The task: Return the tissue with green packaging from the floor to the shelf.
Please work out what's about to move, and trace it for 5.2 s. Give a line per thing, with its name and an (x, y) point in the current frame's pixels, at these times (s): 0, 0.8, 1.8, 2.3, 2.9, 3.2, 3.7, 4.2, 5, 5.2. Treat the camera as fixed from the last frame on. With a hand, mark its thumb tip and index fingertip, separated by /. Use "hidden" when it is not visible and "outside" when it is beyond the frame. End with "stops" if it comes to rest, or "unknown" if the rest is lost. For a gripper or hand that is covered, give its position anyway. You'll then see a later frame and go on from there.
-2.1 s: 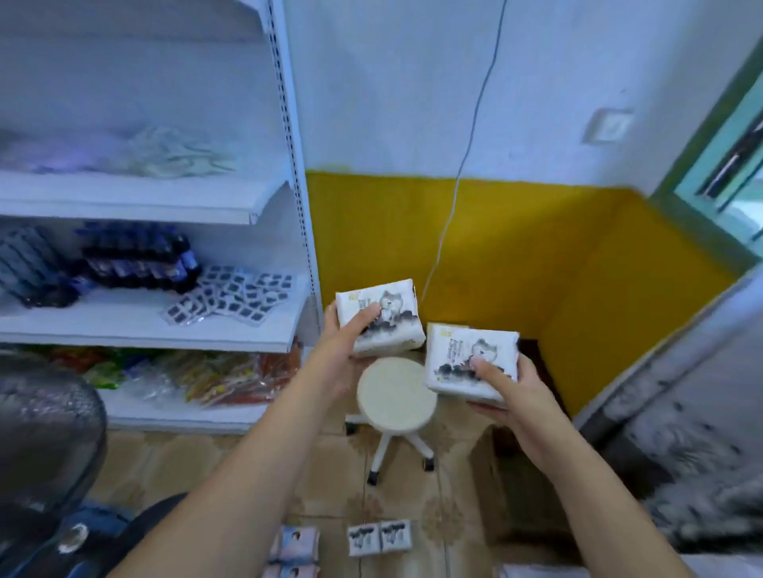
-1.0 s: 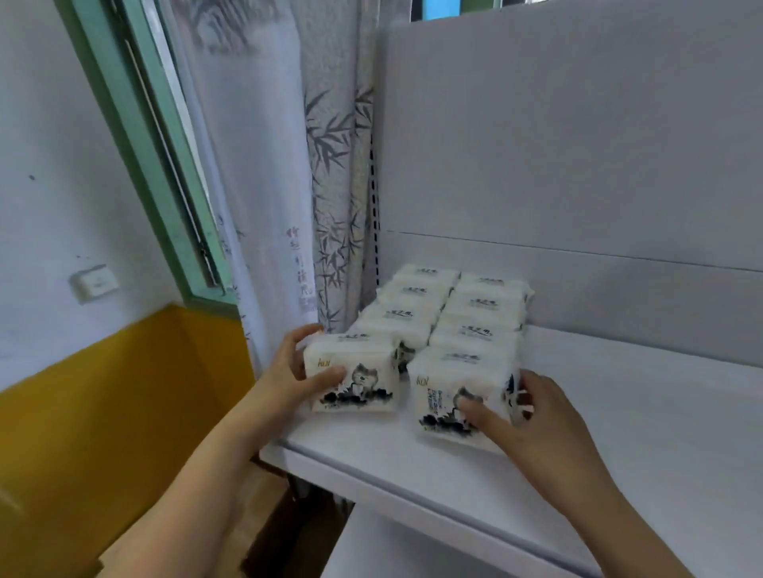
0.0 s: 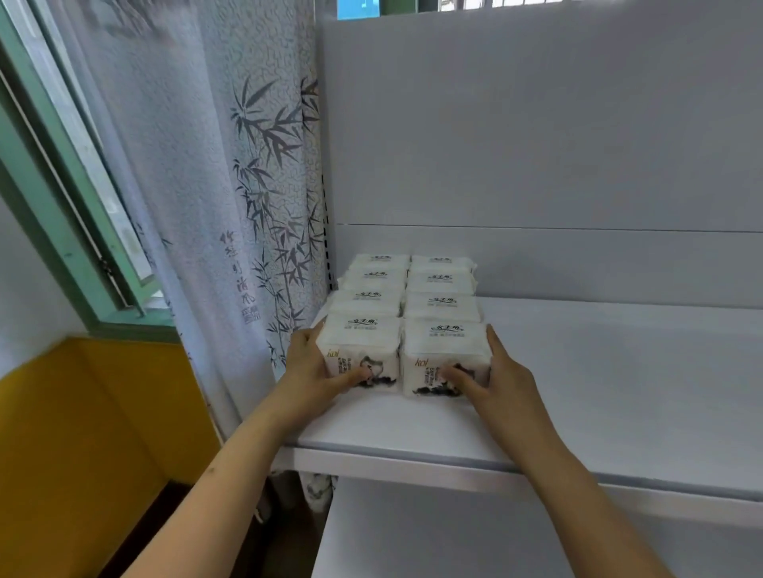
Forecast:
white tissue pack with cat print: (360, 352) (362, 351) (355, 336) stops
white tissue pack with cat print: (445, 355) (436, 350) (441, 340) stops
white tissue pack with cat print: outside outside outside outside outside outside outside outside outside (38, 422)
left hand: (366, 370)/(353, 319) (363, 374)/(343, 308) (12, 523)/outside outside outside outside outside outside outside (113, 437)/(101, 376)
right hand: (442, 368)/(462, 329) (420, 372)/(434, 309) (103, 511)/(117, 441) outside outside outside outside outside outside (109, 423)/(100, 324)

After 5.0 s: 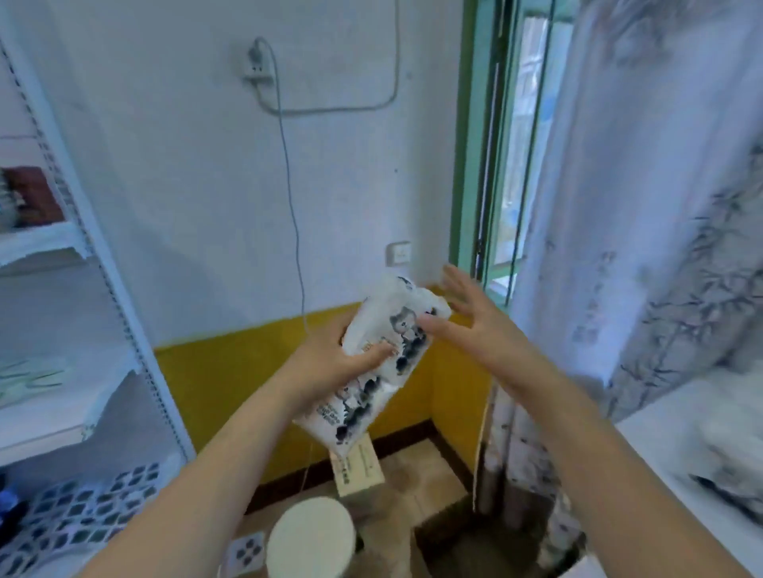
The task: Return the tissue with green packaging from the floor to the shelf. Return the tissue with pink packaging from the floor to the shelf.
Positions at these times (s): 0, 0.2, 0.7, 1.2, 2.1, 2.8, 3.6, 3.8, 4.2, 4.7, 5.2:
white tissue pack with cat print: (346, 408) (435, 412) outside outside (745, 500) (742, 506) (738, 520) (738, 520) hidden hidden hidden
white tissue pack with cat print: (397, 324) (538, 360) outside outside outside outside outside outside hidden hidden hidden
left hand: (397, 347)/(384, 316) (524, 388)/(527, 340) outside outside/(690, 397) (727, 543)/(712, 400) (722, 509)/(731, 428) (518, 346)/(514, 319) (427, 361)/(420, 335) (322, 460)/(304, 436) outside unknown
right hand: (415, 317)/(439, 260) (534, 379)/(546, 304) outside outside outside outside (523, 404)/(562, 358) (433, 417)/(457, 365) (359, 507)/(371, 446) outside outside

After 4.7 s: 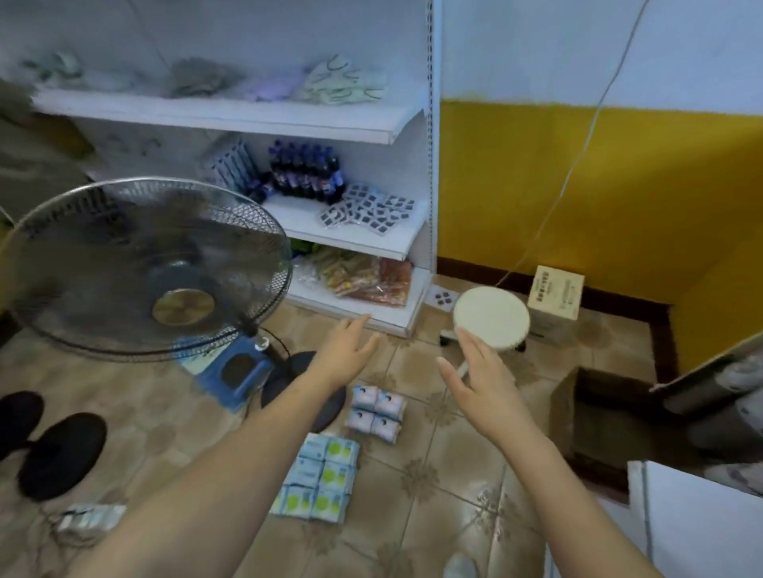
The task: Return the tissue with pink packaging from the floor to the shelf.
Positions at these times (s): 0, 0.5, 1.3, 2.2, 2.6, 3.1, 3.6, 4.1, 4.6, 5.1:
tissue pack with green circles: hidden hidden (257, 443) (257, 443) (262, 441) (263, 442) (252, 435) (219, 462) (92, 442) outside
tissue pack with green circles: hidden hidden hidden hidden (260, 454) (255, 452) (251, 449) (200, 438) (80, 414) outside
left hand: (377, 334)/(366, 313) (219, 436)/(216, 411) (131, 447)/(135, 430) (228, 455)/(225, 448) (254, 435)/(252, 438) (261, 444)/(259, 447) (250, 437)/(253, 436) (216, 463)/(219, 463) (87, 426)/(122, 420) outside
right hand: (439, 355)/(457, 324) (289, 445)/(314, 413) (161, 441)/(190, 417) (251, 446)/(263, 434) (268, 442)/(280, 430) (268, 446)/(278, 430) (254, 435)/(270, 418) (210, 452)/(231, 456) (82, 421)/(119, 422) outside

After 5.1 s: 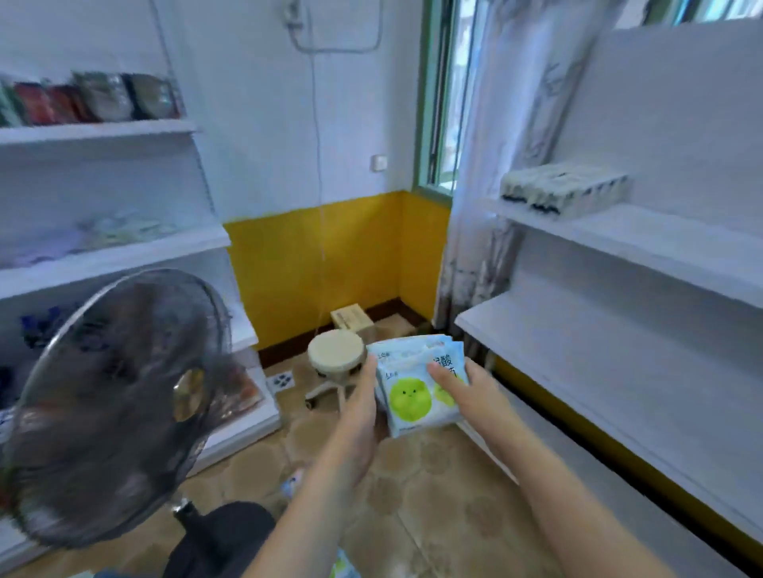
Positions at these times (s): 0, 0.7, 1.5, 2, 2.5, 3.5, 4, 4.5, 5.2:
tissue pack with green circles: (422, 391) outside outside outside outside outside hidden hidden hidden
tissue pack with green circles: (408, 347) outside outside outside outside outside hidden hidden hidden
left hand: (374, 353)/(410, 364) outside outside outside outside outside (673, 232)/(626, 216) (404, 370)/(368, 357) (320, 380)/(300, 378)
right hand: (427, 364)/(428, 367) outside outside outside outside outside outside/(762, 244) (513, 424)/(482, 376) (365, 381)/(360, 367)

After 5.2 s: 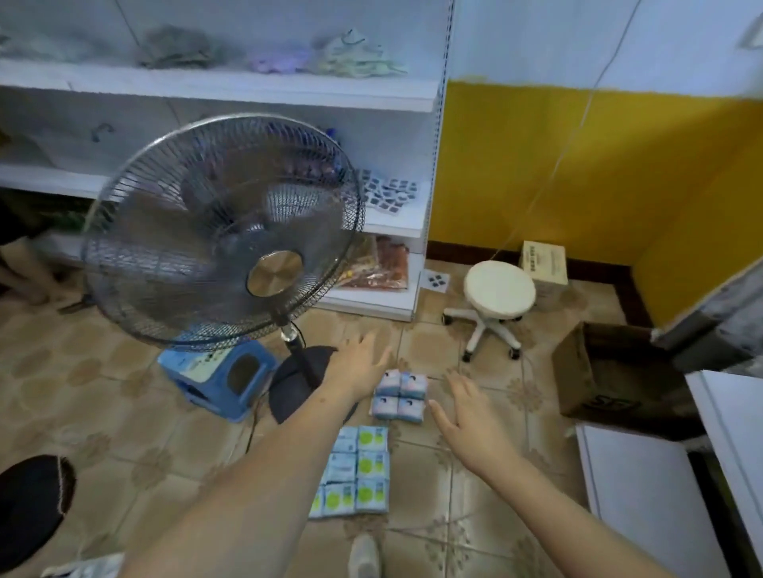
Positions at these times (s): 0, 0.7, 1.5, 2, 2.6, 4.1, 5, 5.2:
pink tissue pack: (384, 406) (384, 406) (388, 410) (405, 368) (509, 149) hidden hidden hidden
pink tissue pack: (410, 409) (410, 409) (413, 412) (439, 369) (593, 157) hidden hidden hidden
left hand: (389, 346)/(377, 326) (376, 400)/(364, 396) (392, 404)/(386, 412) (406, 357)/(400, 370) (515, 140)/(501, 145) unknown
right hand: (431, 395)/(445, 367) (417, 403)/(430, 394) (414, 406)/(415, 410) (441, 362)/(446, 366) (604, 147)/(620, 157) unknown

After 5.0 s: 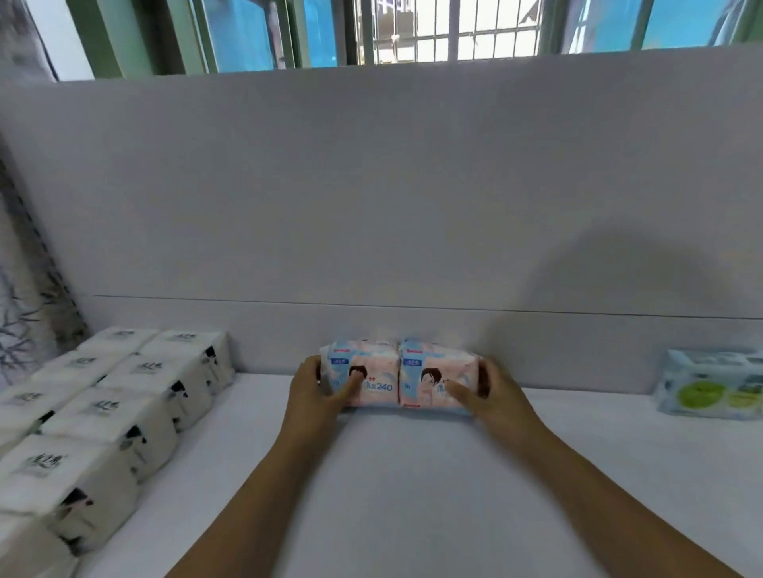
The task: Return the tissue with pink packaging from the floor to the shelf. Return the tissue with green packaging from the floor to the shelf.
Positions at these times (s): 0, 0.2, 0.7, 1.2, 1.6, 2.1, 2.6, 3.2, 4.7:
pink tissue pack: (360, 374) (363, 374) (381, 376) (381, 378) (381, 385) (381, 385) hidden hidden hidden
pink tissue pack: (439, 377) (439, 379) (448, 377) (447, 378) (454, 383) (454, 383) hidden hidden hidden
left hand: (359, 374)/(340, 362) (364, 381)/(342, 362) (381, 391)/(357, 342) (387, 388)/(361, 335) (322, 319)/(298, 292) outside unknown
right hand: (446, 385)/(459, 360) (446, 393)/(468, 346) (445, 392)/(456, 353) (438, 384)/(452, 342) (360, 358)/(372, 324) (19, 545)/(68, 469) unknown

